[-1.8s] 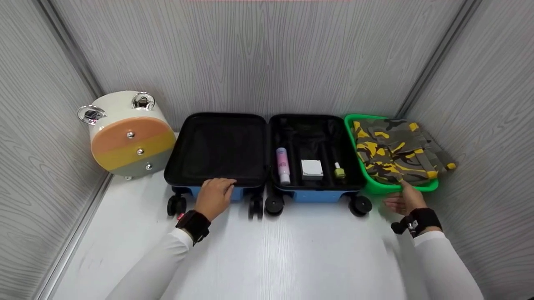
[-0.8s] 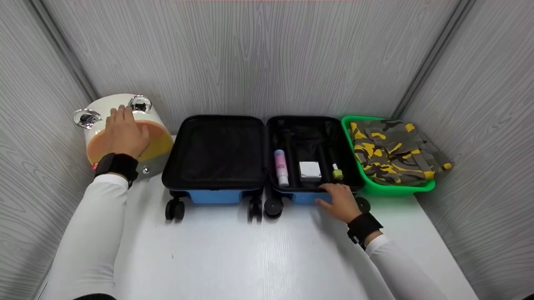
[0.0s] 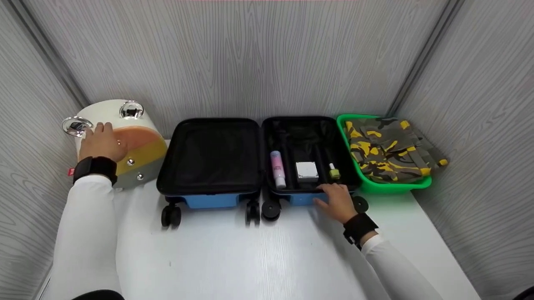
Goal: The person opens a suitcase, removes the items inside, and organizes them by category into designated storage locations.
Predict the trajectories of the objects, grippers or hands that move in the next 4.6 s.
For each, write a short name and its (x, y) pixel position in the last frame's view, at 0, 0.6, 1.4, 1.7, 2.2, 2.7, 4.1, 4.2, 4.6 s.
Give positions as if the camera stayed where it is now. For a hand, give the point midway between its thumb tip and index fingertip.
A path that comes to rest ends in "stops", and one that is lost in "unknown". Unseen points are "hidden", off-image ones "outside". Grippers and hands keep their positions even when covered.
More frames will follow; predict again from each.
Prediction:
cream three-drawer cosmetic organizer: (121, 144) (119, 149) (112, 166) (113, 164) (111, 164) (108, 173) (106, 191) (104, 196) (97, 211)
left hand: (112, 128) (111, 131) (104, 136) (73, 124) (81, 139) (80, 152) (95, 153) (94, 160) (90, 173)

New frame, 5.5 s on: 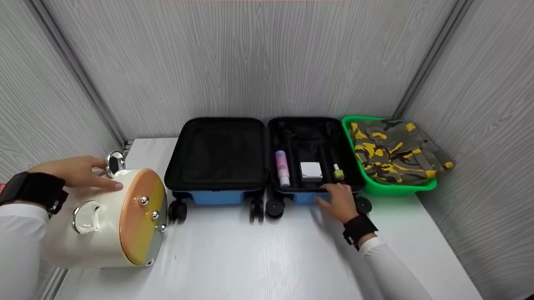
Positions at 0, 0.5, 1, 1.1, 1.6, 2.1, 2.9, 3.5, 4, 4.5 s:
cream three-drawer cosmetic organizer: (107, 217) (104, 240) (129, 252) (138, 252) (174, 245) (192, 236) (203, 229) stops
left hand: (114, 178) (110, 197) (140, 203) (151, 204) (191, 202) (209, 193) (219, 184) (197, 180) (202, 177) (201, 177)
right hand: (314, 189) (313, 189) (314, 188) (313, 188) (314, 188) (314, 188) (314, 187) (267, 205) (242, 214) (250, 217)

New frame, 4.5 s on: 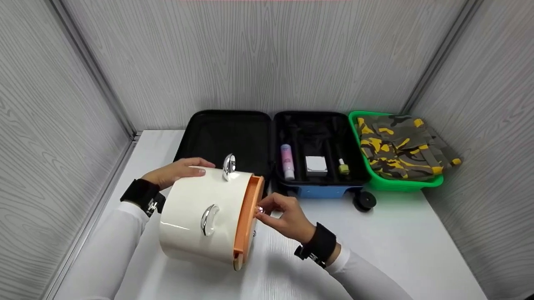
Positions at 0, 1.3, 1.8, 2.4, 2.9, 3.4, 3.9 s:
right hand: (255, 207) (292, 151) (306, 150) (315, 161) (311, 160) (310, 163) unknown

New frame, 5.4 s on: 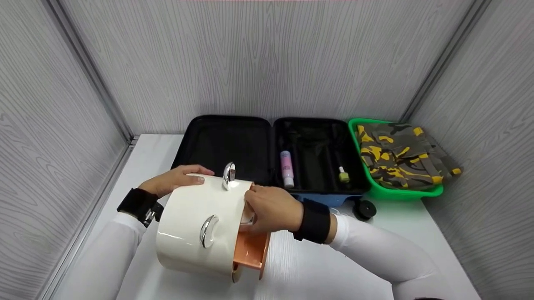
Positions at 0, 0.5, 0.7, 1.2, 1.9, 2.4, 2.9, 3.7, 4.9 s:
right hand: (244, 217) (252, 218) (252, 215) (271, 209) (256, 223) (250, 225) (249, 231) (275, 236) (285, 167)

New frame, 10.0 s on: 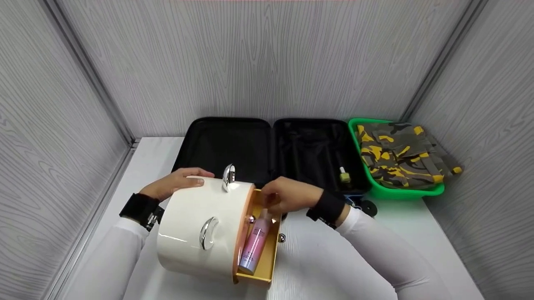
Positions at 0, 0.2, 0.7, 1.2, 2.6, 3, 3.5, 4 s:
right hand: (266, 208) (279, 220) (272, 234) (250, 233) (266, 248) (273, 249) (286, 189) (314, 149)

